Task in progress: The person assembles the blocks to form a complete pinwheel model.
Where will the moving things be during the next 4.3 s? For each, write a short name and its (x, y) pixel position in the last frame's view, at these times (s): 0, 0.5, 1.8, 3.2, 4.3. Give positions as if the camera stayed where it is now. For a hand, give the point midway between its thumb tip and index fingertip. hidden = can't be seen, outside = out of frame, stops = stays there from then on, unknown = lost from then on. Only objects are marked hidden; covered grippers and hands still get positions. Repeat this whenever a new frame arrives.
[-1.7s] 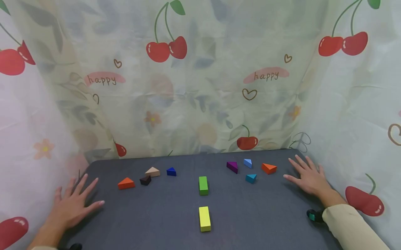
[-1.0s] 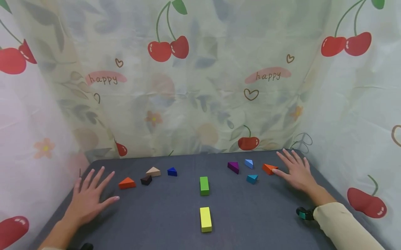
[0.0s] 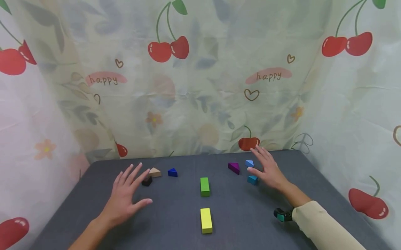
yellow rectangular block: (206, 220) (206, 220) (206, 220) (204, 215) (203, 212)
left hand: (153, 182) (170, 186) (200, 208) (203, 212) (202, 208)
right hand: (248, 158) (234, 160) (207, 179) (205, 183) (204, 188)

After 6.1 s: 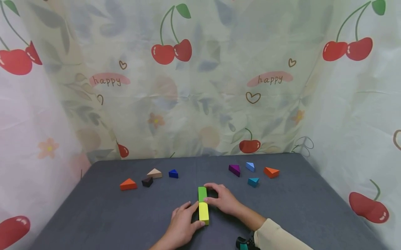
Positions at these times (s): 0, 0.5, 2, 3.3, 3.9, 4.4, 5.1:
teal triangular block: (253, 182) (253, 182) (253, 182) (253, 182) (253, 181) (246, 174) (231, 167)
left hand: (202, 210) (203, 209) (207, 201) stops
right hand: (204, 190) (204, 187) (218, 179) (247, 177) (251, 179) (244, 173) (229, 166)

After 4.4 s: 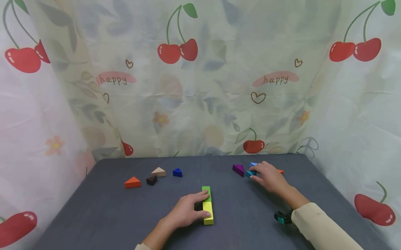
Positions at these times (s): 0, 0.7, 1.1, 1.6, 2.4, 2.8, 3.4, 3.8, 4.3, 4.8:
teal triangular block: (250, 174) (235, 166) (228, 164) (220, 168) (215, 177) (213, 179) (211, 181) (207, 183) stops
right hand: (248, 173) (234, 166) (226, 164) (218, 168) (213, 177) (211, 177) (211, 176) (207, 179) stops

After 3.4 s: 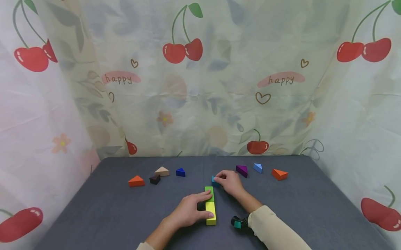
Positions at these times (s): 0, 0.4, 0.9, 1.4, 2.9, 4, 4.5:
right hand: (214, 176) (210, 179) (208, 181) (208, 181) (225, 167) (237, 170) (240, 171)

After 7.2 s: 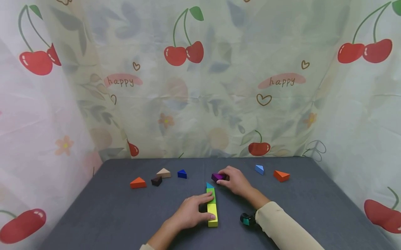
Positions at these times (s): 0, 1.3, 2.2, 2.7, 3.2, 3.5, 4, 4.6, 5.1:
purple triangular block: (218, 178) (213, 184) stops
right hand: (217, 177) (214, 179) (214, 180) (214, 179) (221, 174) (229, 170) (243, 166) (252, 167) (254, 168)

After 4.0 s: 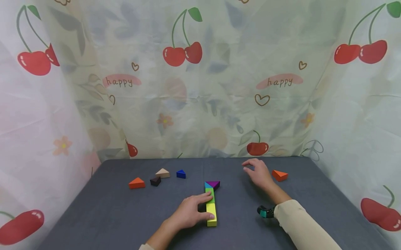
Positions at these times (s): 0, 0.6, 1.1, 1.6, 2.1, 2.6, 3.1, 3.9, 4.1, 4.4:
light blue triangular block: (258, 169) (258, 168) (258, 169) (254, 173) (250, 172) (241, 170) (231, 169) (216, 173) (214, 174) (213, 176)
right hand: (242, 165) (251, 167) (252, 168) (252, 170) (248, 170) (239, 168) (229, 167) (216, 171) (213, 172) (212, 172)

